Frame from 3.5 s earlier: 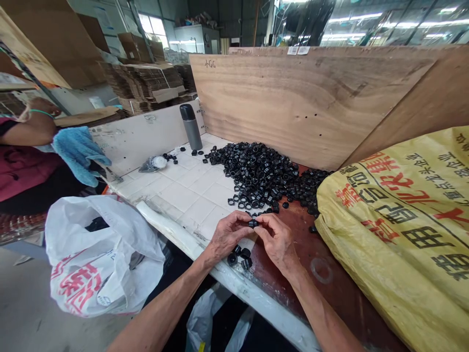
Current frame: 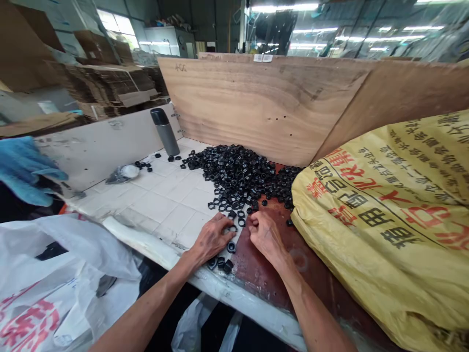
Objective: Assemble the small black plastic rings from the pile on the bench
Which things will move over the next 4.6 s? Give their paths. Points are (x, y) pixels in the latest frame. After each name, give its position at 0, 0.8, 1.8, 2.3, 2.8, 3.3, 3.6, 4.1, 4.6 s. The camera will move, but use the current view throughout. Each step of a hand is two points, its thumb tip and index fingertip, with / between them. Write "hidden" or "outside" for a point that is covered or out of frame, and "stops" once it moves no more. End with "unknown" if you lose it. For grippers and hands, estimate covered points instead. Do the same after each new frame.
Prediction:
right hand: (257, 226)/(254, 220) (271, 204)/(287, 194) (263, 229)/(264, 224) (245, 238)/(240, 234) (242, 228)/(237, 222) (238, 228)/(237, 222) (237, 226)/(235, 223) (237, 226)/(232, 225) (237, 224)/(236, 228)

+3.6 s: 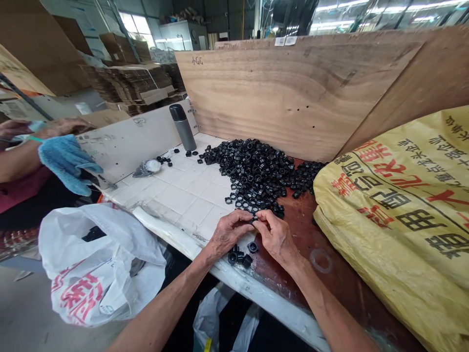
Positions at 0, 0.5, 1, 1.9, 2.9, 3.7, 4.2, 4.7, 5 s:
black plastic ring: hidden hidden hidden hidden (237, 225) (247, 220) (249, 221) (252, 219) (251, 218)
black plastic cap: hidden hidden hidden hidden (269, 221) (259, 216) (255, 221) hidden hidden
right hand: (257, 221)/(254, 218) (257, 222)/(252, 221) (257, 220)/(255, 224) (255, 223)/(254, 223) (267, 225)/(267, 223) (260, 220)/(260, 215) (256, 222)/(251, 216) (259, 221)/(253, 216) (254, 220)/(253, 223)

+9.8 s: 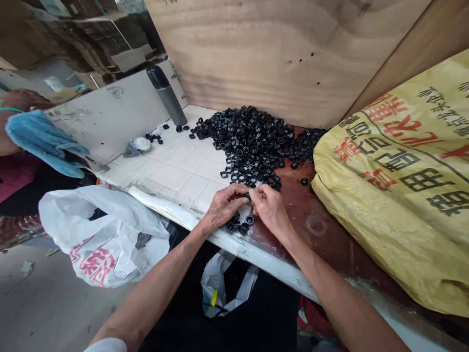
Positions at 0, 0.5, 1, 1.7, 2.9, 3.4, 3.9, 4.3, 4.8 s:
black plastic ring: (249, 197) (241, 203) hidden hidden hidden hidden hidden hidden hidden
black plastic ring: hidden hidden hidden (239, 192) (246, 188) stops
left hand: (247, 200)/(249, 193) (237, 206)/(244, 200) (247, 194)/(249, 188) (242, 196)/(242, 189) (248, 193)/(246, 184) (247, 195)/(247, 187) stops
right hand: (250, 191)/(252, 199) (241, 197)/(245, 209) (263, 196)/(260, 192) (258, 195)/(255, 193) (251, 192)/(250, 187) (252, 190)/(251, 184) (253, 191)/(252, 199) (252, 190)/(258, 203) (252, 190)/(247, 191)

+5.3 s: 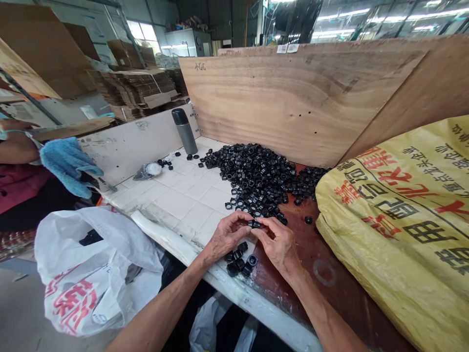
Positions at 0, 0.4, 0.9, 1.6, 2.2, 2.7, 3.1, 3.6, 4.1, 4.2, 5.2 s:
black plastic ring: (254, 224) (254, 224) (254, 228) (254, 224) (252, 222) (247, 241) hidden hidden hidden hidden hidden
black plastic ring: hidden hidden hidden hidden hidden hidden (250, 218) (255, 227) (253, 222) stops
left hand: (253, 227)/(253, 220) (254, 228)/(254, 222) (255, 231)/(256, 227) (254, 228)/(254, 223) (252, 227)/(253, 222) (251, 242)/(253, 243) (251, 224)/(252, 215) (255, 231)/(257, 224) (254, 228)/(253, 218) (255, 227)/(254, 218) (256, 231)/(255, 221)
right hand: (256, 228)/(255, 222) (259, 229)/(256, 225) (260, 225)/(257, 232) (259, 226)/(257, 228) (257, 227)/(258, 233) (258, 229)/(267, 247) (267, 227)/(264, 220) (264, 228)/(261, 225) (261, 227)/(259, 221) stops

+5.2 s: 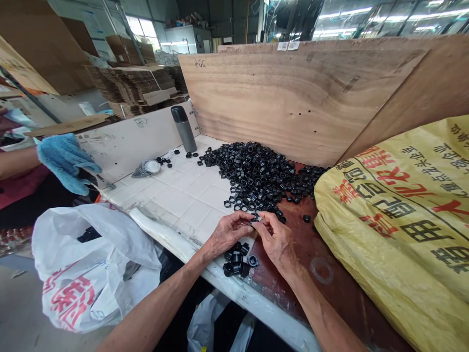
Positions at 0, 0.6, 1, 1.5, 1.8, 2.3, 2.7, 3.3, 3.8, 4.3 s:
black plastic ring: (254, 219) (254, 223) (255, 221) (252, 221) (253, 225) (259, 246) stops
right hand: (257, 223)/(257, 217) (257, 224)/(256, 221) (257, 224)/(256, 227) (255, 226)/(257, 229) (256, 224)/(256, 229) (273, 228)/(279, 232) (273, 225)/(277, 222) (258, 226)/(259, 224) (260, 223)/(256, 221) (259, 224)/(255, 219)

